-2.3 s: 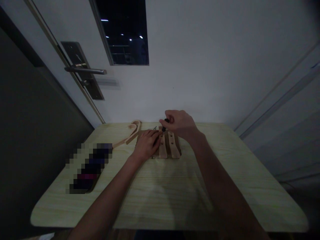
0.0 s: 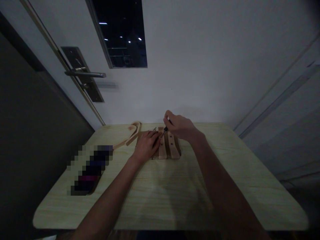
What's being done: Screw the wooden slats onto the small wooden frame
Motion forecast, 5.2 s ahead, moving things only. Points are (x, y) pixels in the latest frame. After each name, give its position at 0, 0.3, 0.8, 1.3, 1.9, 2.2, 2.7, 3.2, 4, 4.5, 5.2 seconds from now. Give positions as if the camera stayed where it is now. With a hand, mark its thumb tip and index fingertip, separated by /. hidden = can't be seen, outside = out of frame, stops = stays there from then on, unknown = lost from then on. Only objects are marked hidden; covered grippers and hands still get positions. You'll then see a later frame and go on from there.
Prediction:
right hand: (165, 120)/(166, 121) (165, 122)/(166, 121) (163, 123)/(162, 125) (157, 122)/(163, 122) (163, 120)/(161, 119) (162, 120)/(161, 119) (158, 119)/(166, 123) (159, 121)/(157, 120) (154, 123)/(155, 121) (159, 119)/(159, 121) (161, 123)/(154, 116)

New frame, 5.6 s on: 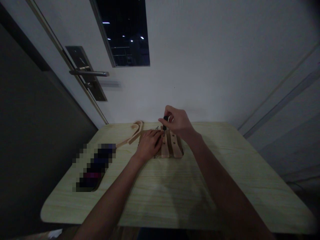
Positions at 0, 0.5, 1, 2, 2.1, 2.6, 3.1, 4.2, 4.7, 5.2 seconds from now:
right hand: (158, 121)/(162, 119) (162, 123)/(156, 120) (157, 121)/(161, 119) (158, 122)/(161, 122) (158, 121)/(161, 120) (162, 121)/(159, 120) (160, 121)/(160, 119) (161, 120)/(158, 115) (159, 125)/(164, 123) (165, 127)/(155, 121)

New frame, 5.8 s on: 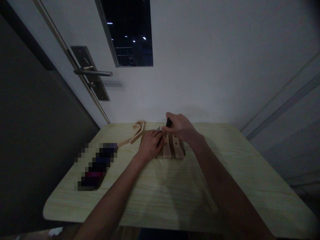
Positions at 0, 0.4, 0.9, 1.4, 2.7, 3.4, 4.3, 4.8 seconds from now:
right hand: (162, 128)/(166, 123) (167, 127)/(162, 125) (160, 128)/(159, 122) (164, 126)/(162, 122) (162, 128)/(165, 124) (163, 123)/(163, 120) (166, 124)/(158, 120) (166, 123)/(163, 119)

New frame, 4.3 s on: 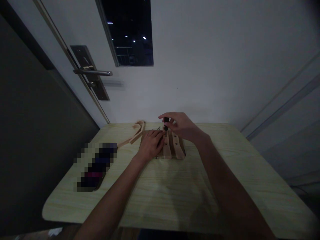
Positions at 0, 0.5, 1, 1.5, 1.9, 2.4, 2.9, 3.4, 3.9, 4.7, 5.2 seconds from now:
right hand: (166, 124)/(158, 120) (167, 123)/(163, 119) (163, 123)/(159, 119) (165, 122)/(158, 115) (162, 121)/(161, 119) (163, 123)/(162, 119) (163, 121)/(163, 122) (165, 123)/(160, 119) (161, 123)/(164, 119) (163, 123)/(166, 120) (166, 120)/(160, 120)

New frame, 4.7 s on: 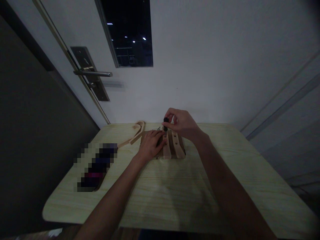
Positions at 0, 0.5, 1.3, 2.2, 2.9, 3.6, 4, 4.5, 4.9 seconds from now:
right hand: (164, 124)/(166, 121) (166, 120)/(160, 120) (163, 122)/(162, 120) (168, 124)/(159, 121) (162, 125)/(162, 121) (161, 126)/(167, 122) (167, 125)/(158, 122) (159, 126)/(166, 123) (162, 124)/(163, 124)

